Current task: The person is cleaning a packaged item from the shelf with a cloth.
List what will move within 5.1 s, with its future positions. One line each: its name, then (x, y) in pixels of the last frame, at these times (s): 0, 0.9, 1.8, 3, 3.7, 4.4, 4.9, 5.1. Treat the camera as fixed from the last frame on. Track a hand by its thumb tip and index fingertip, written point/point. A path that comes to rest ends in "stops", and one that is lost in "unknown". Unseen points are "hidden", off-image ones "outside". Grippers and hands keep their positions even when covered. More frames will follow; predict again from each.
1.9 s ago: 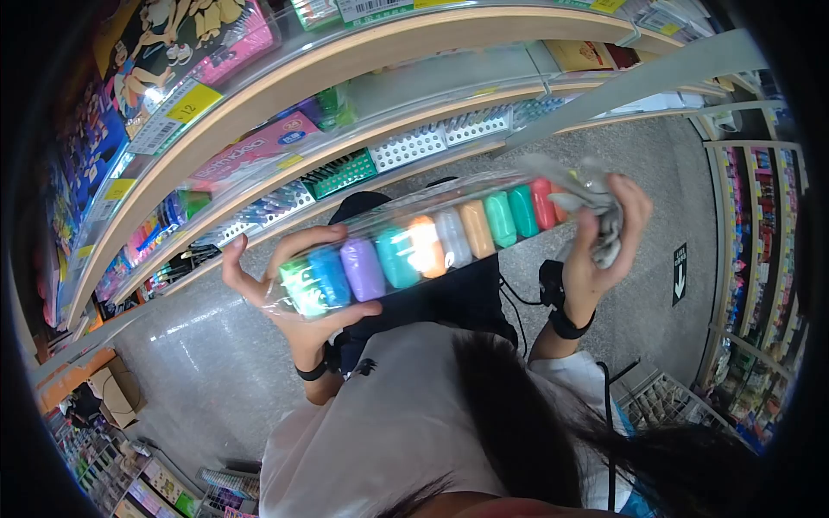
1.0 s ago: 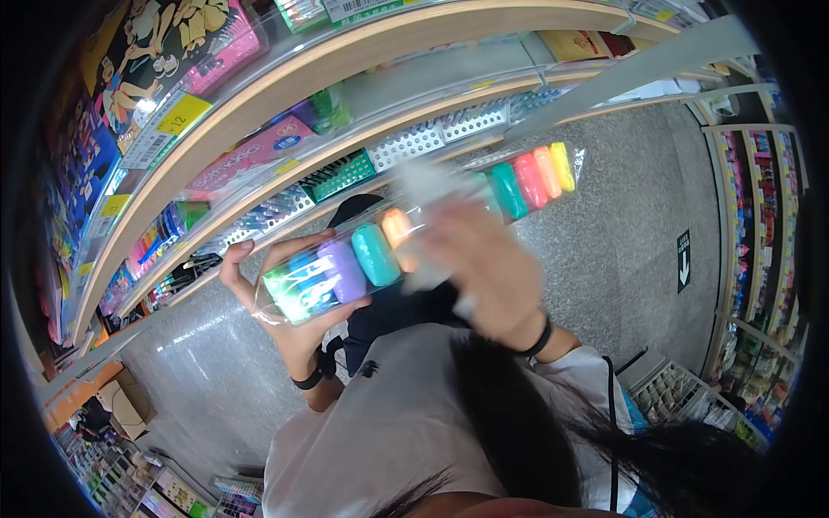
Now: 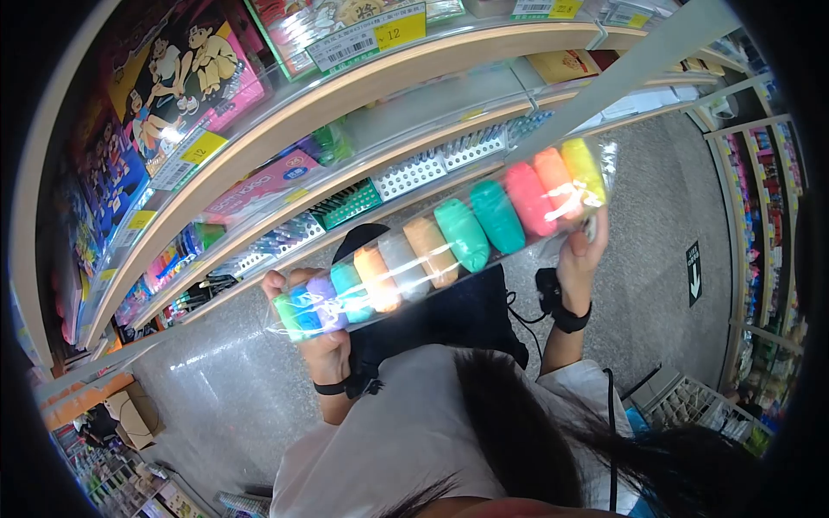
clear pack of multicolored modeling clay: (440, 246) (413, 275) (489, 225) (426, 271) (413, 259) (406, 260) stops
gray cleaning cloth: (589, 229) (486, 258) (409, 275) hidden hidden (342, 211) (353, 304) (397, 197)
left hand: (340, 330)/(277, 273) (455, 348)/(315, 229) (432, 266)/(368, 242) (464, 352)/(491, 341) (323, 258)/(313, 237) (321, 269)/(316, 247) stops
right hand: (565, 221)/(578, 170) (444, 321)/(453, 205) (445, 339)/(427, 303) (518, 257)/(510, 234) (504, 223)/(503, 206) (352, 259)/(331, 223) (389, 330)/(365, 325) (405, 254)/(376, 229)

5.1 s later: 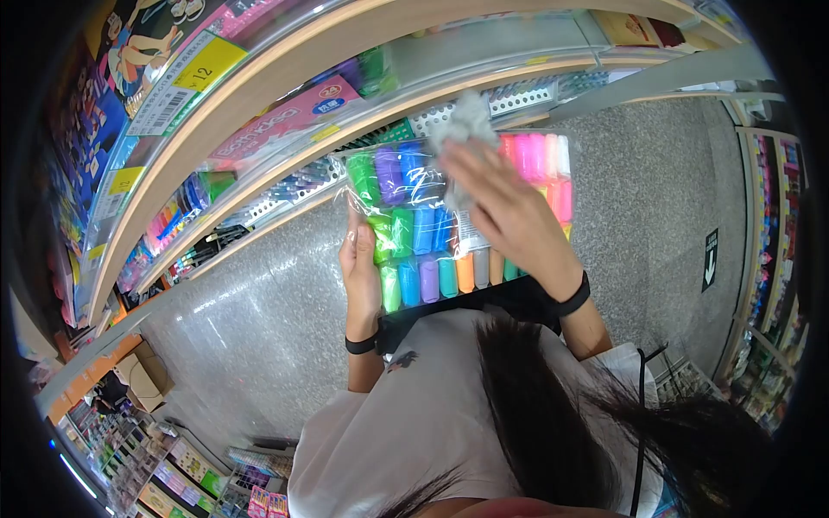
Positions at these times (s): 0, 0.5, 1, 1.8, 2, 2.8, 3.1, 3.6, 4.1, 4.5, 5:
gray cleaning cloth: (464, 142) (444, 263) (513, 148) (549, 169) (508, 229) (463, 276) (490, 277) (569, 201) (390, 247) (562, 176) (422, 270)
left hand: (360, 221)/(353, 194) (361, 219)/(356, 193) (360, 218)/(355, 192) (357, 212)/(356, 189) (356, 213)/(354, 192) (355, 218)/(358, 199) (354, 219)/(353, 199) (357, 224)/(355, 201) (355, 237)/(345, 210) stops
right hand: (466, 211)/(437, 179) (479, 293)/(457, 285) (520, 187)/(510, 142) (561, 195)/(550, 146) (535, 229)/(507, 200) (477, 289)/(454, 263) (500, 288)/(484, 270) (573, 215)/(587, 171) (412, 262)/(401, 213) (550, 206)/(561, 161) (452, 284)/(421, 263)

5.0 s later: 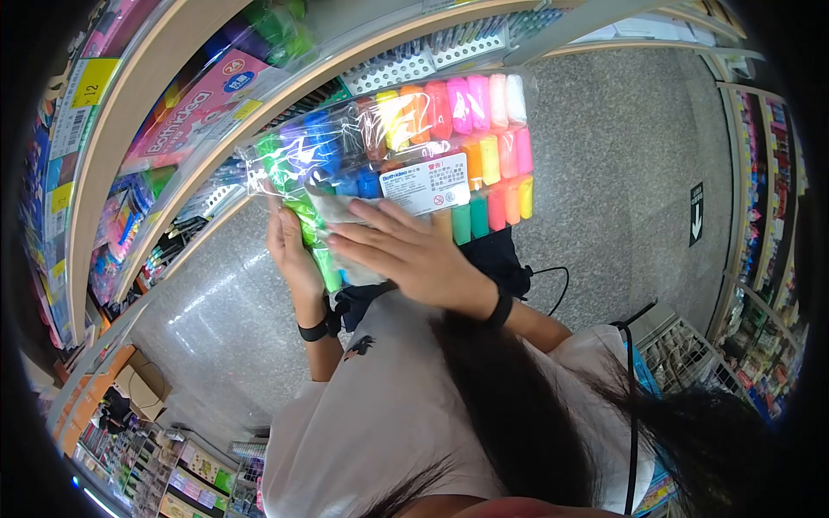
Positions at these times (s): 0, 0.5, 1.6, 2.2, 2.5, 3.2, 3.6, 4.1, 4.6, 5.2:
clear pack of multicolored modeling clay: (395, 179) (395, 178) (401, 177) (391, 183) (398, 179) (405, 187) (402, 186) (403, 188) (570, 161) (527, 138)
gray cleaning cloth: (347, 236) (471, 189) (312, 195) (506, 109) (323, 276) (561, 182) hidden hidden hidden hidden
left hand: (281, 205)/(282, 183) (285, 201)/(276, 179) (284, 210)/(279, 183) (286, 207)/(275, 181) (275, 212)/(280, 187) (286, 212)/(277, 185) (282, 213)/(273, 188) (279, 214)/(273, 190) (371, 216)/(320, 168) (543, 327)/(468, 149)
right hand: (385, 248)/(344, 228) (472, 208)/(471, 164) (343, 217)/(306, 171) (500, 145)/(503, 93) (357, 275)/(327, 268) (572, 158)/(559, 145) (517, 145)/(506, 128) (520, 147)/(509, 128) (649, 243)/(660, 227) (507, 280)/(560, 253)

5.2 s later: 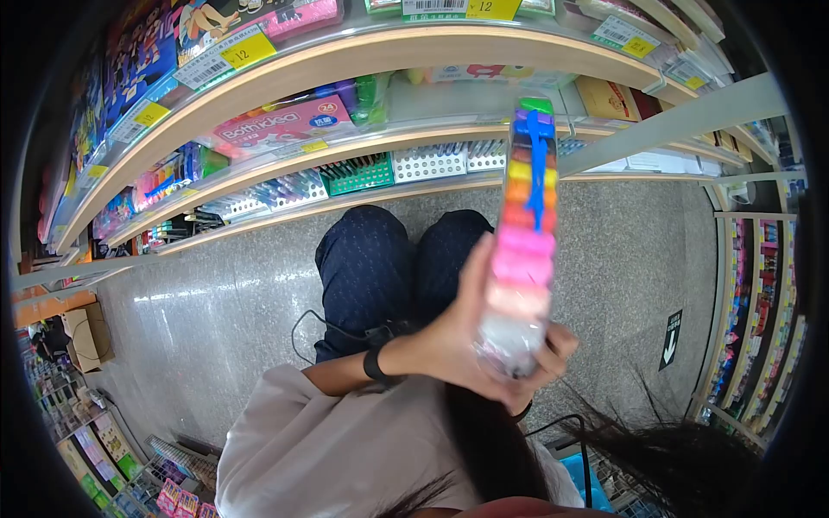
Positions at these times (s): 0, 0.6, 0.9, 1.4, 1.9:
clear pack of multicolored modeling clay: (525, 240) (457, 249) (482, 313) (496, 192) (499, 147)
left hand: (507, 385)/(483, 236) (378, 303)/(392, 259) (387, 361)/(424, 308) (382, 202)/(383, 162) (386, 184)/(382, 119)
right hand: (482, 351)/(531, 332) (564, 259)/(577, 235) (556, 273)/(568, 253) (590, 211)/(603, 198) (581, 175)/(603, 160)

